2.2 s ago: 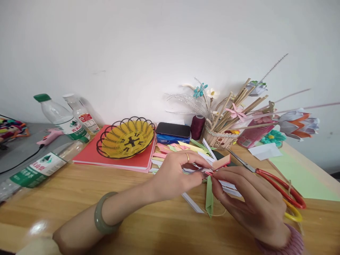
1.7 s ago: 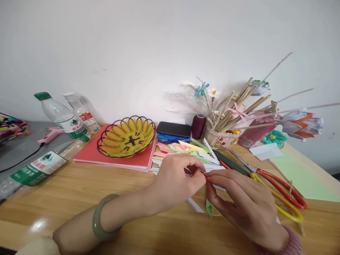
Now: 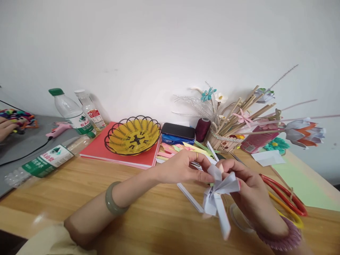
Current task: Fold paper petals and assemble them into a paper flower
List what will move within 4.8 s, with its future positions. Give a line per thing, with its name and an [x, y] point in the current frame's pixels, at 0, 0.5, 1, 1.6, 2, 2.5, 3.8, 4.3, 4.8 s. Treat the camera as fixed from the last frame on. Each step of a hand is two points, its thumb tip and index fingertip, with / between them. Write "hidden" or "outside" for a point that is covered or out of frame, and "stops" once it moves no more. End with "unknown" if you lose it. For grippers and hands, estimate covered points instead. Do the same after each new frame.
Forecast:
folded paper flower with white, peach and red petals: [217, 188] [214, 180] [214, 177] [214, 182] [211, 183] [211, 180] [213, 171] stops
left hand: [216, 184]/[212, 177] [216, 179]/[208, 177] [213, 175]/[207, 174] [215, 176]/[211, 180] [217, 192]/[211, 179] [217, 187]/[210, 178] [208, 178]/[211, 167] [204, 172]/[213, 171] [210, 179]/[217, 165]
right hand: [224, 174]/[223, 175] [219, 178]/[218, 176] [220, 178]/[218, 175] [215, 182]/[219, 183] [216, 182]/[223, 188] [213, 180]/[215, 184] [222, 176]/[223, 179] [223, 175]/[219, 171] [230, 184]/[219, 178]

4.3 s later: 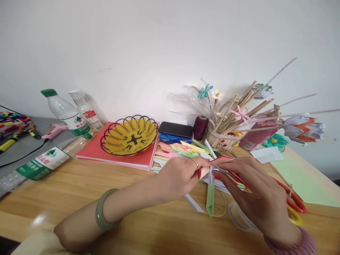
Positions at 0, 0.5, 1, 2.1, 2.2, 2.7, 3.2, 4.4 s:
folded paper flower with white, peach and red petals: [210, 169] [210, 170] [211, 163] [213, 163] [213, 164] [208, 164] [210, 167] [207, 167]
left hand: [201, 171]/[210, 170] [206, 178]/[213, 164] [209, 169]/[213, 173] [207, 165]/[214, 159] [207, 166]/[215, 160] [205, 161]/[206, 163] [206, 170]/[215, 167] [205, 158]/[200, 160]
right hand: [220, 174]/[215, 170] [227, 183]/[216, 178] [225, 179]/[224, 177] [216, 172]/[216, 175] [216, 171]/[216, 175] [209, 174]/[210, 174] [210, 171]/[209, 176] [225, 162]/[226, 175]

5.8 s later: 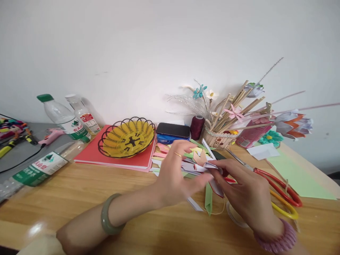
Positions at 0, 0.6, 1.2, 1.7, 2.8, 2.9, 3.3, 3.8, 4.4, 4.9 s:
folded paper flower with white, peach and red petals: [205, 164] [207, 169] [210, 167] [207, 163] [204, 164] [204, 165] [206, 166] [208, 156] [192, 148] [191, 147]
left hand: [201, 167]/[198, 151] [199, 169]/[204, 174] [201, 178]/[203, 176] [204, 166]/[207, 169] [205, 161]/[203, 158] [205, 160]/[203, 158] [208, 160]/[200, 160] [192, 144]/[198, 151] [198, 153]/[196, 149] [196, 151]/[194, 149]
right hand: [213, 169]/[209, 166] [215, 177]/[211, 172] [219, 172]/[217, 164] [223, 169]/[223, 163] [208, 168]/[208, 178] [208, 168]/[209, 178] [211, 166]/[212, 176] [216, 167]/[213, 167] [206, 162]/[207, 156] [202, 167]/[203, 163]

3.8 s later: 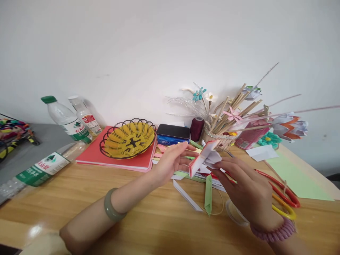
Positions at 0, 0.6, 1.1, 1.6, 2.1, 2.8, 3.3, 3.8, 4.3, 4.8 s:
folded paper flower with white, peach and red petals: [207, 157] [192, 150] [191, 148] [194, 145] [193, 153] [195, 157] [197, 159] [201, 162] [206, 162] [204, 160]
left hand: [192, 145]/[197, 152] [197, 154]/[195, 150] [196, 152]/[193, 150] [192, 160]/[193, 148] [178, 135]/[191, 146] [191, 149]/[193, 152] [194, 151]/[198, 154] [199, 152]/[196, 161] [210, 166]/[199, 163] [200, 167]/[199, 164]
right hand: [214, 168]/[211, 168] [205, 163]/[206, 157] [202, 167]/[202, 164] [207, 163]/[206, 163] [213, 161]/[211, 160] [217, 159]/[216, 157] [204, 175]/[199, 168] [203, 174]/[205, 168] [212, 169]/[208, 169] [208, 170]/[211, 180]

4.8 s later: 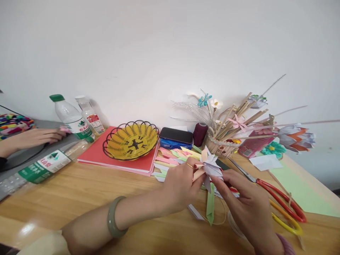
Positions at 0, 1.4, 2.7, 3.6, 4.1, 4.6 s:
folded paper flower with white, peach and red petals: [208, 166] [212, 170] [208, 174] [208, 172] [214, 167] [208, 171]
left hand: [204, 173]/[203, 171] [208, 170]/[216, 154] [212, 170]/[207, 162] [210, 163]/[197, 160] [210, 174]/[198, 174] [214, 169]/[208, 172]
right hand: [213, 178]/[215, 188] [219, 179]/[216, 167] [215, 184]/[213, 182] [218, 184]/[215, 182] [225, 172]/[225, 170] [214, 180]/[217, 182]

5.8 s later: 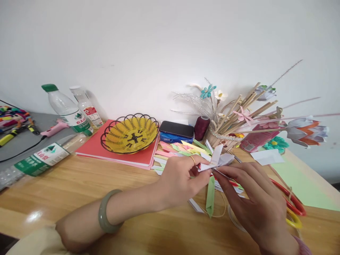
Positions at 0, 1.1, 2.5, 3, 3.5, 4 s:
folded paper flower with white, peach and red petals: [214, 164] [212, 166] [210, 164] [210, 164] [214, 172] [209, 165]
left hand: [209, 169]/[212, 169] [205, 171]/[208, 163] [205, 165]/[204, 163] [203, 169]/[207, 164] [203, 179]/[213, 178] [204, 157]/[203, 155]
right hand: [217, 174]/[216, 173] [214, 176]/[214, 176] [211, 178]/[207, 171] [214, 172]/[216, 175] [216, 171]/[217, 182] [218, 173]/[220, 167]

